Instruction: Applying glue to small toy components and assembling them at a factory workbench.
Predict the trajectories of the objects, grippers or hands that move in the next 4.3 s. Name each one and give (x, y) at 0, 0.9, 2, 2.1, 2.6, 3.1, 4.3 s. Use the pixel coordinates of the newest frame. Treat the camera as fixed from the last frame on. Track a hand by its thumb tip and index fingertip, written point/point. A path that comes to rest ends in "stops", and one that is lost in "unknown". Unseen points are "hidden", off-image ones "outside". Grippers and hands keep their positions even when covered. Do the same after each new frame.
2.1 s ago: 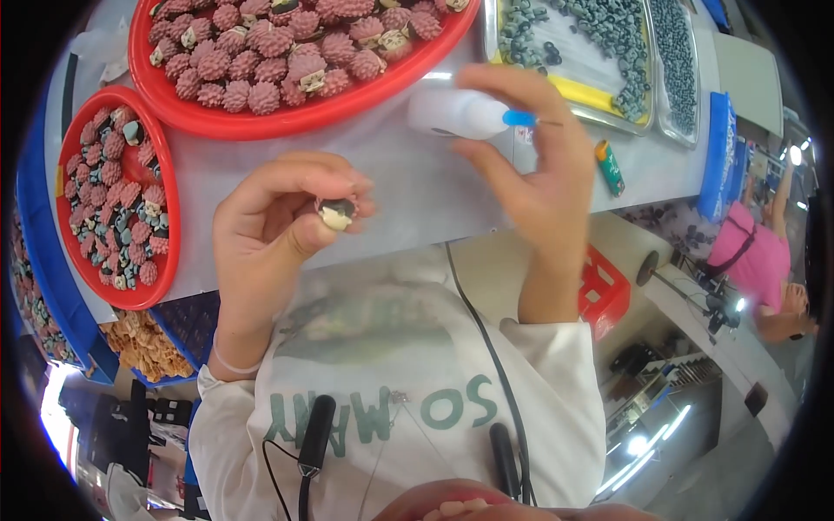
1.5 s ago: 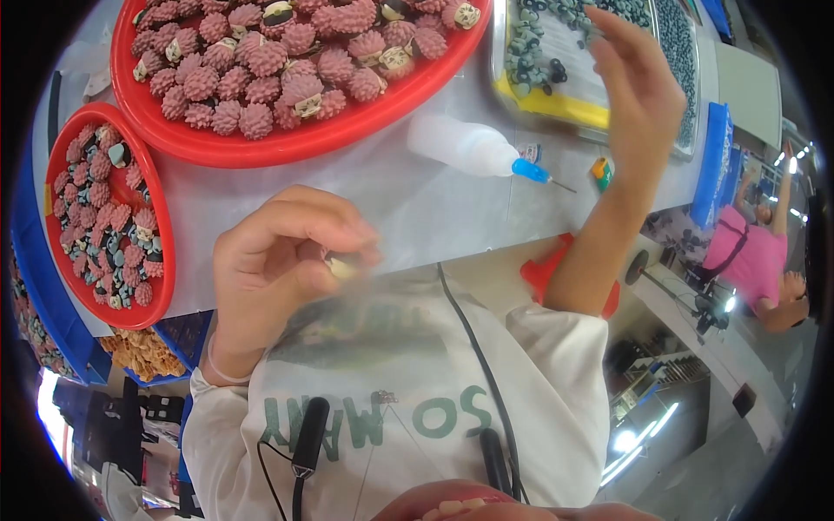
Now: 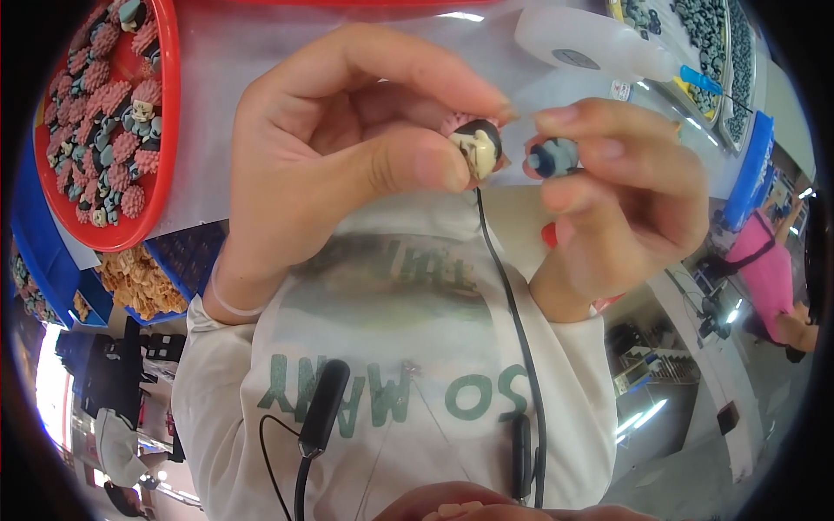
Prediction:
pink-haired toy head: (474, 146) (480, 148) (393, 202) hidden hidden hidden hidden
small grey-blue toy body: (554, 158) (518, 154) (353, 226) (176, 154) hidden hidden hidden
left hand: (471, 164)/(452, 83) (477, 200)/(463, 95) (367, 294)/(403, 103) (217, 188)/(170, 83) (125, 64)/(113, 25) unknown
right hand: (536, 195)/(598, 156) (506, 161)/(544, 148) (557, 130)/(577, 116) (563, 138)/(583, 125) (551, 125)/(557, 112) (533, 138)/(544, 118) (492, 122)/(505, 113)

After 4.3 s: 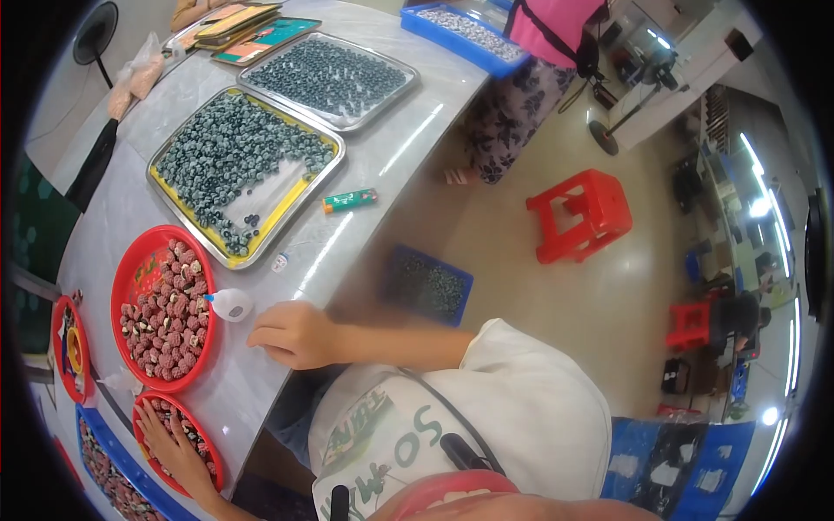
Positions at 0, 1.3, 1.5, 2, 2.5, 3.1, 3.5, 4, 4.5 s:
right hand: (271, 346)/(259, 344) (275, 352)/(269, 350) (277, 356)/(268, 351) (280, 356)/(268, 350) (278, 355)/(266, 349) (347, 388)/(286, 395) (532, 425)/outside (415, 415)/(354, 449) (413, 447)/(326, 517)

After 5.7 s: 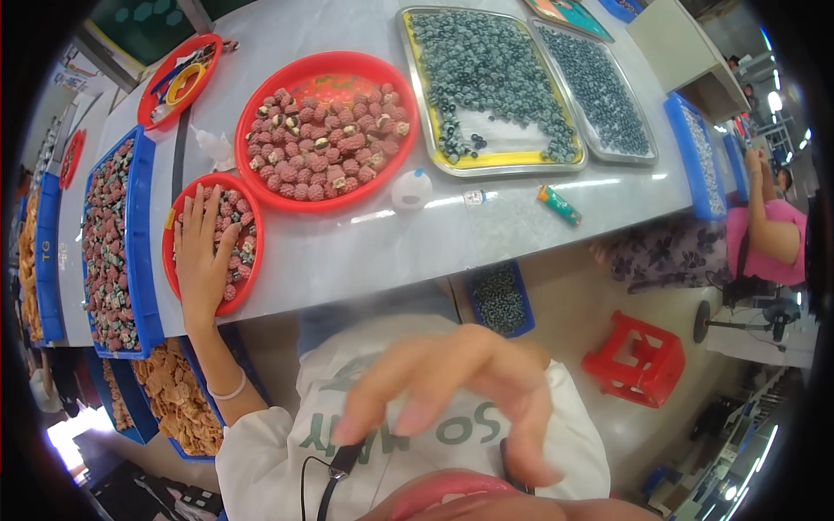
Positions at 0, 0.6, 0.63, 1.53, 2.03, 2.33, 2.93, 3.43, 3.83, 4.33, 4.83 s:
white glue bottle with blue needle tip: (412, 190) (412, 190) (412, 190) (412, 190) (412, 190) (412, 190) (406, 198) (452, 209) (435, 196) (402, 206) (486, 185)
left hand: (230, 227)/(218, 189) (228, 225)/(216, 186) (229, 224)/(216, 185) (231, 228)/(217, 187) (249, 183)/(249, 142) (359, 152)/(358, 138) (352, 236)/(351, 219) (351, 239)/(353, 220) (346, 247)/(354, 221) (348, 242)/(358, 222) (353, 247)/(363, 225)
right hand: (546, 474)/(381, 414) (446, 287)/(492, 226) (458, 258)/(510, 209) (431, 226)/(441, 197) (439, 223)/(445, 204) (443, 228)/(447, 211) (410, 218)/(419, 177) (464, 218)/(465, 181) (477, 210)/(458, 164) (421, 263)/(422, 194) (516, 201)/(512, 159)

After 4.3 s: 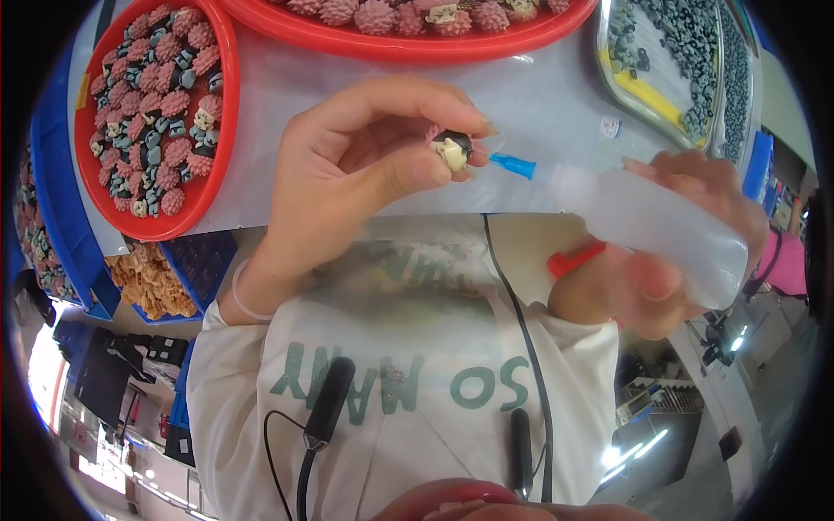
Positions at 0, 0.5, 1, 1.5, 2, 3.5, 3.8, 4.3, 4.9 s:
white glue bottle with blue needle tip: (652, 224) (708, 211) (565, 84) stops
pink-haired toy head: (450, 147) (455, 153) (444, 158) (455, 165) (455, 174) (473, 177) (462, 161) (299, 141) (162, 146)
small grey-blue toy body: hidden hidden hidden hidden (689, 138) (502, 179) (486, 164) (209, 116) hidden
left hand: (451, 178)/(459, 111) (448, 177)/(473, 126) (438, 178)/(445, 125) (453, 187)/(459, 138) (449, 199)/(463, 146) (478, 198)/(465, 132) (473, 185)/(464, 120) (240, 119)/(229, 68) (171, 148)/(165, 124)
right hand: (588, 292)/(669, 197) (718, 263)/(724, 174) (568, 110)/(598, 60) (663, 14)/outside (684, 160)/(697, 126) (515, 179)/(531, 169) (497, 167)/(512, 157) (536, 194)/(561, 154) (537, 172)/(545, 147)

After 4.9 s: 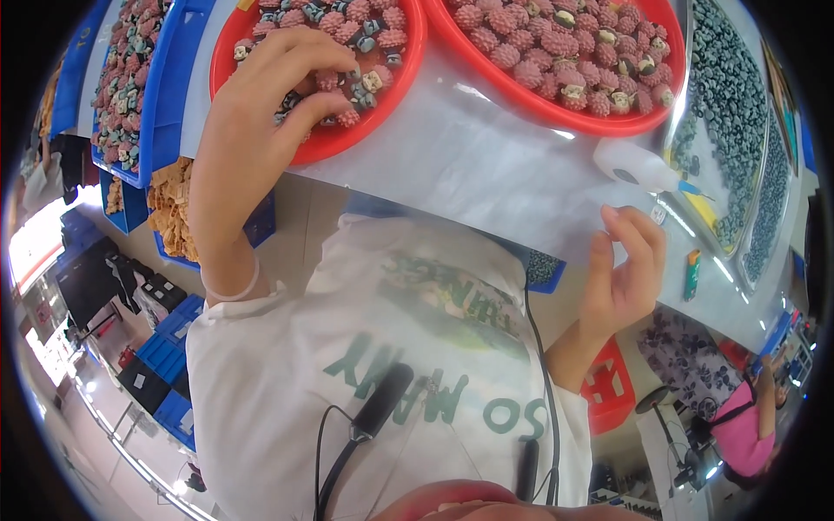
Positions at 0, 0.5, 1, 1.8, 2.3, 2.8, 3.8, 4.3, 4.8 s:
white glue bottle with blue needle tip: (636, 167) (636, 167) (636, 167) (630, 189) (616, 174) (611, 176) (613, 181) (616, 190) (610, 184)
pink-haired toy head: hidden hidden hidden (527, 178) (505, 153) (502, 155) (529, 193) (527, 198) (529, 207)
left hand: (330, 87)/(340, 65) (360, 75)/(362, 57) (546, 39)/(536, 23) (533, 175)/(536, 166) (502, 154)/(521, 134) (503, 153)/(519, 134) (527, 202)/(533, 174) (527, 208)/(533, 179) (530, 213)/(537, 189)
right hand: (596, 232)/(609, 210) (598, 229)/(607, 211) (610, 236)/(617, 224) (603, 187)/(633, 173) (585, 171)/(620, 160) (576, 175)/(615, 158) (577, 179)/(618, 167) (582, 185)/(622, 174) (575, 183)/(616, 171)

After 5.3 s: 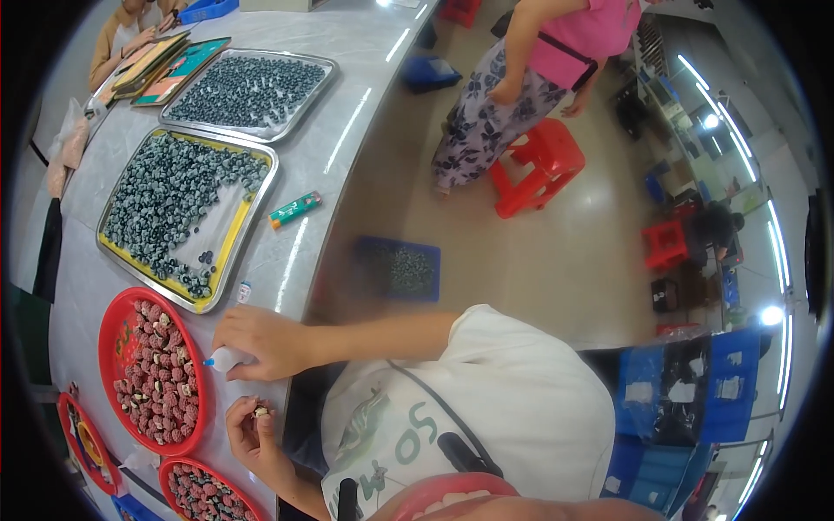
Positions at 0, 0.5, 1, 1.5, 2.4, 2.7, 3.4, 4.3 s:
white glue bottle with blue needle tip: (229, 357) (230, 357) (233, 360) (239, 335) (229, 335) (231, 334) (233, 288) (243, 290)
right hand: (238, 378)/(223, 352) (239, 378)/(221, 352) (240, 381)/(226, 356) (244, 348)/(224, 330) (230, 349)/(218, 331) (235, 342)/(228, 326) (237, 307)/(221, 285) (256, 318)/(258, 296)

